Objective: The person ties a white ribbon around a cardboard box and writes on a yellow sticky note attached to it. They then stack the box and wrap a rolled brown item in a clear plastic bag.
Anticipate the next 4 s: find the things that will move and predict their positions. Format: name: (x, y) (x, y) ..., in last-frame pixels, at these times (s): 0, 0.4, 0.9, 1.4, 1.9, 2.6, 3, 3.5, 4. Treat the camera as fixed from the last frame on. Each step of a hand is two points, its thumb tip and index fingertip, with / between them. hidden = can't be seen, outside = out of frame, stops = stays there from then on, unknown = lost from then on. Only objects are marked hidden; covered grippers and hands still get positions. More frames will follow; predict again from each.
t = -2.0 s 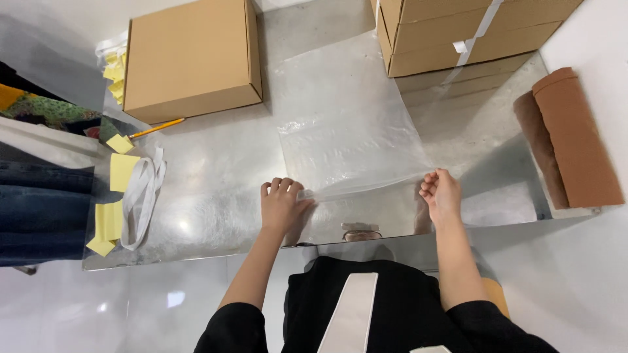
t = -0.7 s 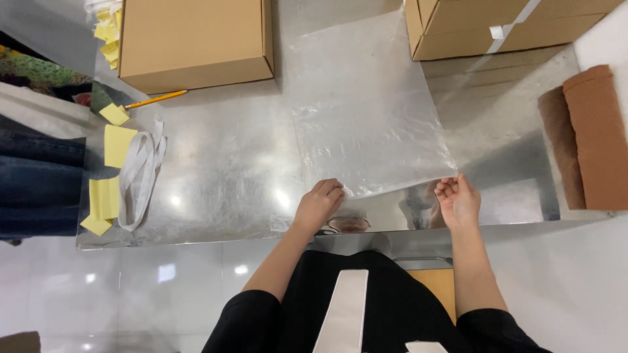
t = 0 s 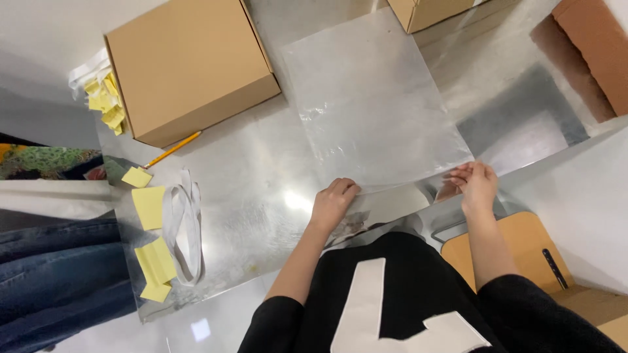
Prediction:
clear plastic bag: (373, 106) (363, 97) (374, 93) (374, 75) (381, 80) (394, 72) (398, 63) (396, 65) (397, 84)
rolled brown cloth: (599, 49) (599, 49) (599, 49) (599, 49) (599, 49) (582, 55) (534, 108) (534, 129) (428, 161)
left hand: (354, 192)/(355, 192) (349, 177)/(358, 159) (344, 162)/(357, 145) (361, 168)/(380, 145) (396, 163)/(409, 134) (405, 158)/(414, 136) (392, 145)/(405, 117) (388, 154)/(409, 115) (396, 166)/(424, 144)
right hand: (477, 161)/(470, 164) (376, 160)/(377, 153) (331, 66)/(340, 17) (353, 107)/(348, 60) (505, 94)/(499, 99) (588, 75)/(624, 46) (568, 122)/(567, 96) (585, 160)/(556, 153) (452, 169)/(445, 155)

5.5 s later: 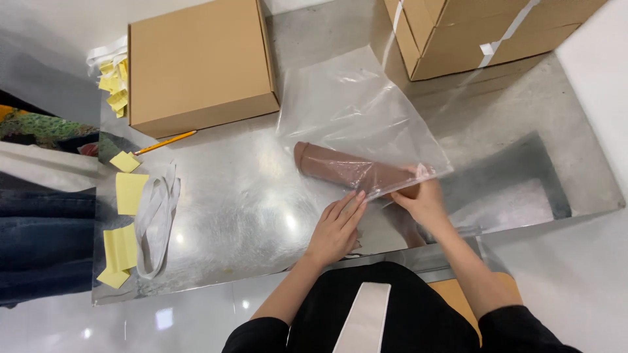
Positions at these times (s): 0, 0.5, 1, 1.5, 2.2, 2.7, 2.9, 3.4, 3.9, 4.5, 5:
clear plastic bag: (355, 132) (345, 125) (369, 137) (372, 148) (340, 153) (362, 166) (370, 162) (347, 160) (361, 171) (355, 169) (352, 165)
rolled brown cloth: (357, 172) (347, 147) (373, 154) (372, 155) (331, 147) (358, 170) (363, 169) (336, 149) (357, 161) (346, 144) (345, 134)
left hand: (354, 223)/(368, 202) (360, 240)/(369, 211) (339, 223)/(357, 205) (347, 215)/(328, 200) (316, 230)/(307, 213) (307, 198)/(307, 197) (325, 212)/(313, 199) (319, 218)/(307, 208) (317, 218)/(310, 210) (315, 224)/(310, 210) (307, 222)/(303, 208)
right hand: (388, 191)/(400, 167) (389, 156)/(396, 130) (417, 187)/(427, 157) (386, 194)/(407, 161) (362, 166)/(366, 141) (400, 211)/(412, 187) (392, 205)/(392, 185) (356, 173)/(367, 149) (386, 201)/(405, 172) (336, 168)/(337, 143) (365, 156)/(372, 147)

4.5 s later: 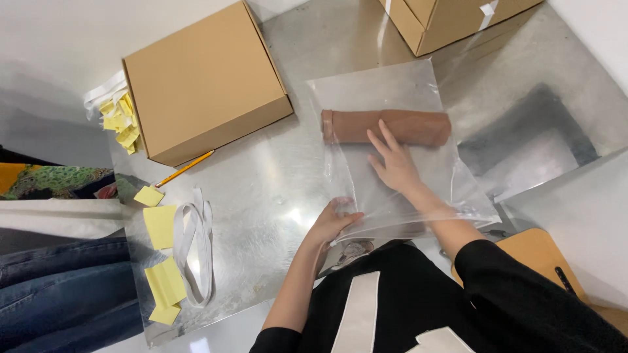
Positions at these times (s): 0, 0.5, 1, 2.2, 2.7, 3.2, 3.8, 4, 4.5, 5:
clear plastic bag: (391, 152) (385, 149) (386, 153) (386, 154) (380, 156) (382, 163) (377, 158) (378, 155) (377, 142) (378, 148)
rolled brown cloth: (386, 127) (379, 120) (372, 101) (364, 81) (364, 83) (367, 91) (364, 87) (365, 87) (363, 81) (363, 81)
left hand: (365, 215)/(352, 203) (356, 214)/(344, 203) (355, 210)/(348, 205) (332, 198)/(334, 197) (329, 197)/(328, 196) (314, 207)/(303, 204) (350, 131)/(338, 110) (347, 129)/(336, 105) (346, 122)/(335, 100) (344, 135)/(329, 121)
right hand: (369, 156)/(365, 131) (394, 139)/(399, 128) (384, 136)/(387, 106) (408, 158)/(422, 134) (421, 230)/(423, 193) (429, 128)/(415, 117) (365, 115)/(365, 91) (369, 118)/(368, 95) (367, 107)/(363, 86) (397, 118)/(399, 103)

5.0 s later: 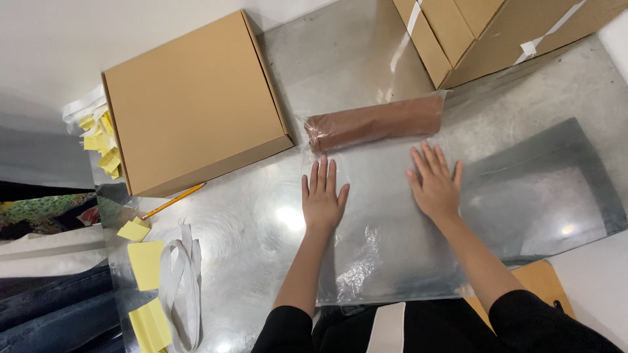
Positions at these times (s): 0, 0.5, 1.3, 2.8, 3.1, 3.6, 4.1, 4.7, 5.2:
clear plastic bag: (385, 201) (387, 204) (384, 205) (379, 216) (377, 218) (375, 209) (381, 209) (382, 199) (380, 182)
left hand: (348, 184)/(332, 162) (348, 187)/(332, 164) (326, 216)/(313, 193) (315, 281)/(315, 276) (317, 272)/(318, 272) (303, 264)/(304, 266) (289, 244)/(289, 268) (306, 202)/(305, 198) (298, 180)/(298, 183)
right hand: (409, 170)/(413, 150) (348, 183)/(343, 161) (411, 223)/(415, 200) (330, 281)/(328, 276) (319, 279)/(320, 274) (379, 276)/(378, 273) (493, 265)/(494, 294) (445, 184)/(451, 185) (467, 169)/(464, 170)

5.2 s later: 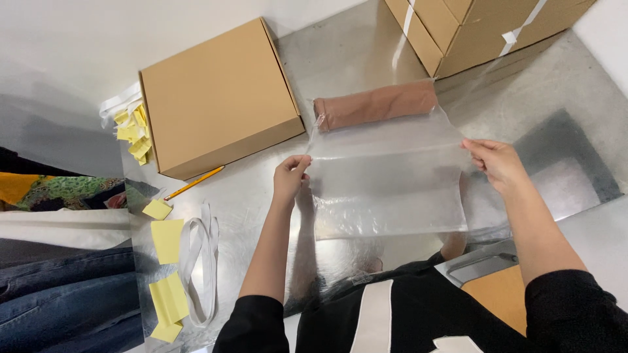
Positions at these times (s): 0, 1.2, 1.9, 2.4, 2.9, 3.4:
clear plastic bag: (385, 157) (389, 182) (385, 192) stops
rolled brown cloth: (375, 105) (382, 151) (381, 164) stops
left hand: (309, 157)/(309, 161) (324, 218)/(316, 227) (347, 192)/(343, 172) (363, 217)/(366, 195) (360, 217)/(362, 194) (314, 217)/(311, 202)
right hand: (463, 141)/(461, 145) (460, 203)/(464, 211) (422, 171)/(434, 152) (387, 206)/(380, 187) (385, 215)/(382, 193) (468, 193)/(470, 180)

